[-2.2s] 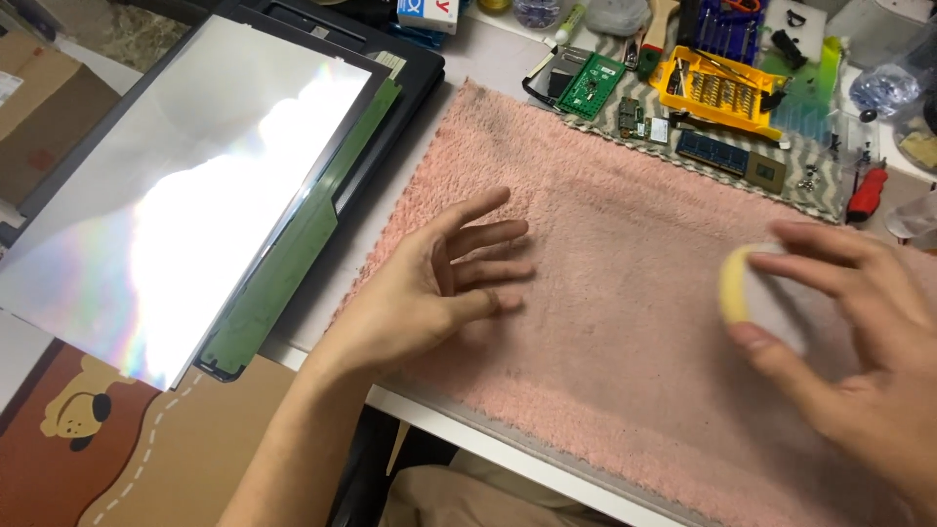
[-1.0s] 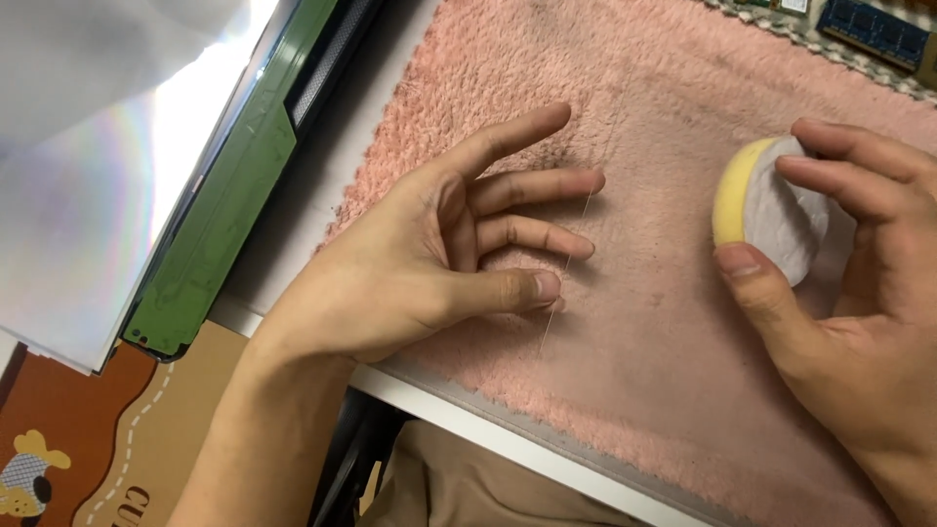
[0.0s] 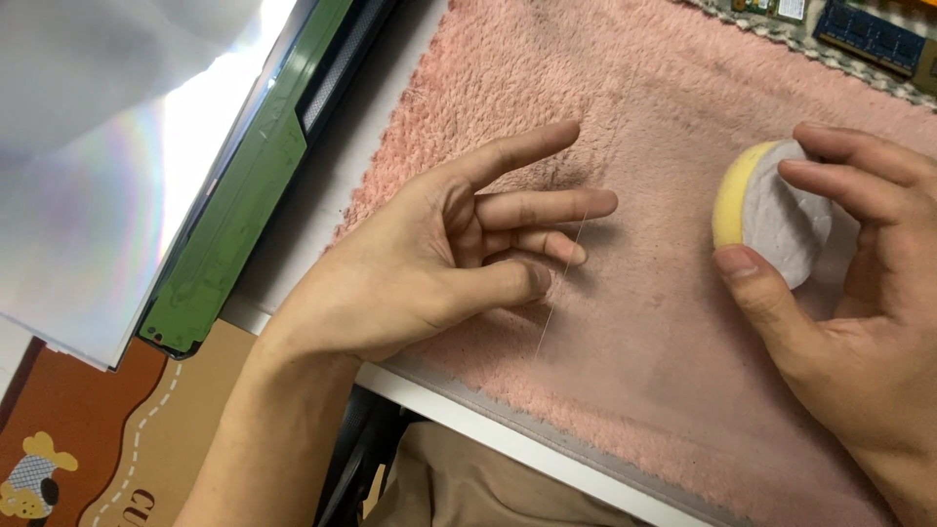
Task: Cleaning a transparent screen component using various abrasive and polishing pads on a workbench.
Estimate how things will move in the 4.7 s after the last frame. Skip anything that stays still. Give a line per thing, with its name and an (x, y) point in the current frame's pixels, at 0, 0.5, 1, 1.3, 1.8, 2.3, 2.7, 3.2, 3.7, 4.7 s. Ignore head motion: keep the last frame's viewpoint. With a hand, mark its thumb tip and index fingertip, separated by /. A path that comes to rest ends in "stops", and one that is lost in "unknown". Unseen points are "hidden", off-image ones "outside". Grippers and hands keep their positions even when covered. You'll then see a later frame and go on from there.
round yellow and white polishing pad: (772, 214) (779, 218) (778, 210) (679, 144) (645, 143) (620, 159) (630, 149) (639, 143) (645, 130) (650, 148)
left hand: (534, 290)/(576, 130) (510, 319)/(579, 131) (465, 188)/(499, 98) (548, 374)/(562, 232) (516, 383)/(573, 257) (508, 374)/(573, 238) (504, 367)/(570, 233) (502, 342)/(572, 228) (500, 346)/(572, 235) (499, 342)/(557, 190)
right hand: (730, 246)/(800, 168) (733, 240)/(805, 167) (723, 250)/(781, 167) (630, 194)/(642, 114) (598, 185)/(591, 100) (573, 201)/(558, 123) (586, 191)/(574, 109) (597, 184)/(579, 104) (603, 172)/(590, 98) (610, 189)/(597, 115)

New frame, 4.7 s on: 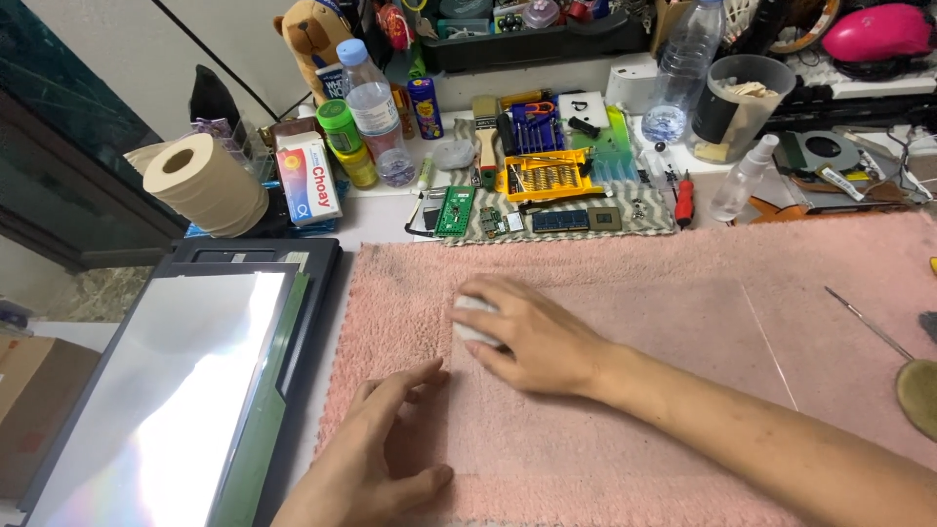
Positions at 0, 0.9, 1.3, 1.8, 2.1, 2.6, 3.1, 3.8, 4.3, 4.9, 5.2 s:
round yellow and white polishing pad: (477, 321) (480, 370) (485, 358) (476, 408) (474, 429) (473, 453) (480, 449) (514, 383) (513, 384) (516, 382) (495, 438)
left hand: (444, 478)/(437, 365) (449, 478)/(430, 351) (446, 478)/(425, 340) (443, 474)/(428, 335) (443, 474)/(434, 340) (452, 504)/(441, 346) (450, 499)/(439, 347) (453, 473)/(426, 330) (454, 479)/(425, 330) (410, 474)/(420, 349) (430, 407)/(422, 340)
right hand: (467, 351)/(442, 317) (466, 402)/(437, 367) (473, 393)/(453, 369) (472, 450)/(441, 425) (469, 463)/(440, 443) (478, 496)/(447, 473) (482, 486)/(454, 476) (519, 414)/(485, 394) (520, 416)/(485, 397) (525, 415)/(488, 395) (498, 472)/(468, 463)

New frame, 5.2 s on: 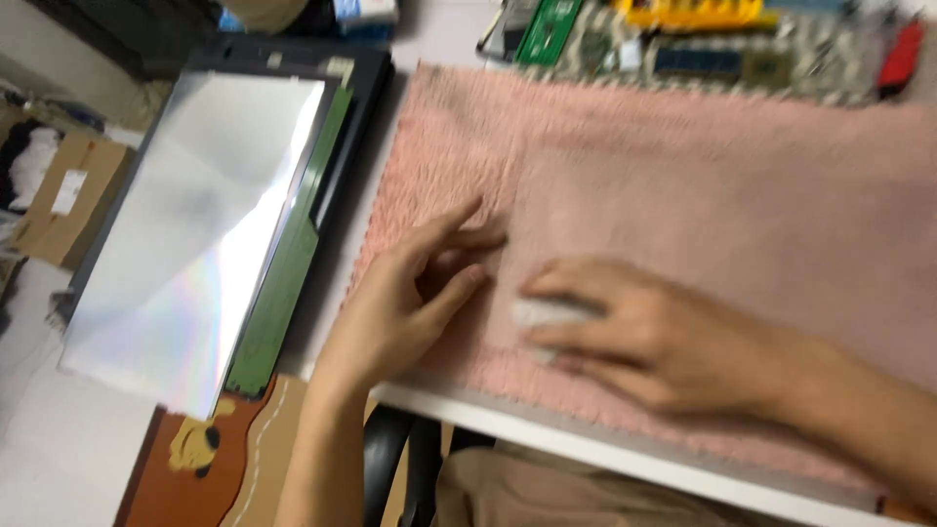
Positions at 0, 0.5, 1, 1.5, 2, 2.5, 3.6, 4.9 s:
round yellow and white polishing pad: (553, 322) (559, 277) (569, 255) (571, 227) (574, 174) (581, 208) (593, 241) (579, 316)
left hand: (482, 273)/(485, 192) (511, 242)/(512, 192) (509, 240)/(502, 189) (507, 243)/(501, 185) (513, 243)/(516, 196) (518, 238)/(532, 223) (530, 249)/(538, 221) (526, 264)/(532, 218)
right hand: (551, 360)/(516, 343) (556, 320)/(526, 295) (560, 293)/(523, 274) (557, 258)/(531, 236) (556, 200)/(546, 178) (568, 235)/(551, 201) (578, 279)/(555, 222) (581, 346)/(546, 289)

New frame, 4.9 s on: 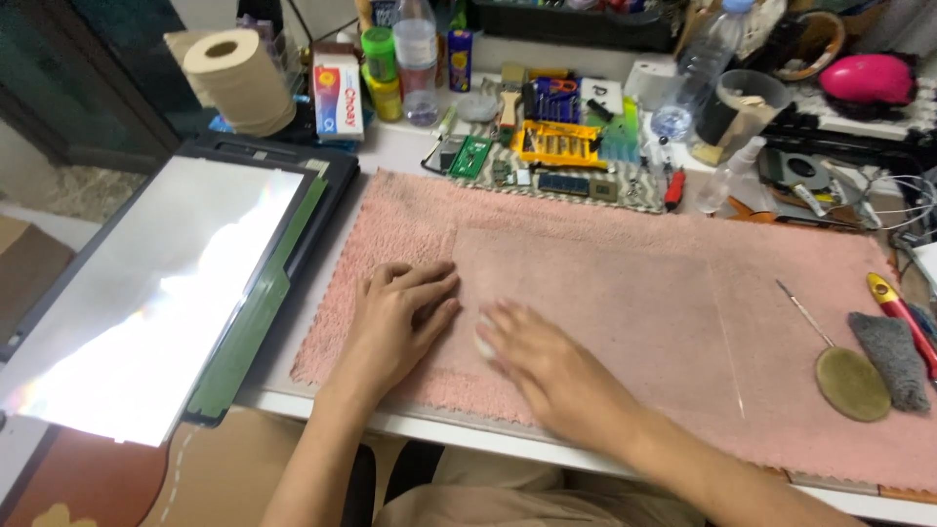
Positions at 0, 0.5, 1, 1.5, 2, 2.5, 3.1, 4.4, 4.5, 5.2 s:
round yellow and white polishing pad: (495, 341) (489, 369) (513, 362) (523, 360) (526, 336) (526, 285) (531, 299) (542, 265) (544, 307) (534, 346)
left hand: (456, 306)/(460, 275) (457, 308)/(459, 277) (460, 309)/(460, 276) (459, 306)/(461, 276) (460, 308)/(462, 278) (462, 307)/(459, 278) (461, 308)/(460, 278) (496, 343)/(488, 309) (496, 343)/(486, 312) (493, 342)/(499, 307)
right hand: (497, 363)/(471, 323) (495, 393)/(467, 358) (522, 393)/(494, 353) (531, 389)/(504, 347) (527, 365)/(507, 323) (518, 300)/(503, 273) (528, 318)/(511, 286) (534, 273)/(526, 247) (537, 321)/(524, 288) (530, 369)/(514, 332)

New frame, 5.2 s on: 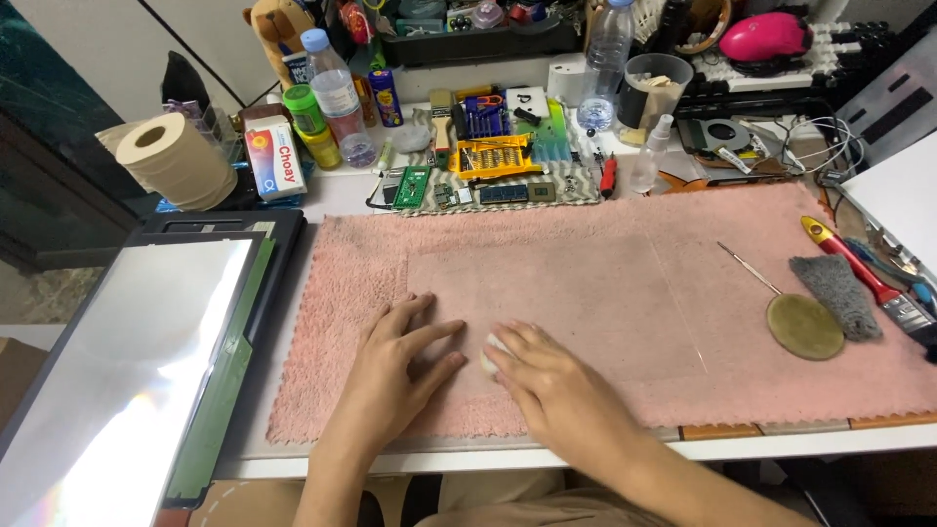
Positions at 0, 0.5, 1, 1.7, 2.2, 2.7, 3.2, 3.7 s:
round yellow and white polishing pad: (499, 356) (507, 373) (524, 379) (529, 314) (530, 306) (546, 349) (545, 253) (576, 327)
left hand: (460, 361)/(461, 325) (461, 359)/(464, 336) (485, 376)/(465, 333) (499, 384)/(480, 348) (507, 382)/(478, 350) (509, 380)/(481, 345) stops
right hand: (499, 379)/(479, 347) (517, 399)/(490, 368) (536, 406)/(505, 372) (529, 331)/(514, 306) (527, 320)/(519, 294) (550, 374)/(532, 341) (542, 266)/(535, 240) (582, 340)/(562, 312)

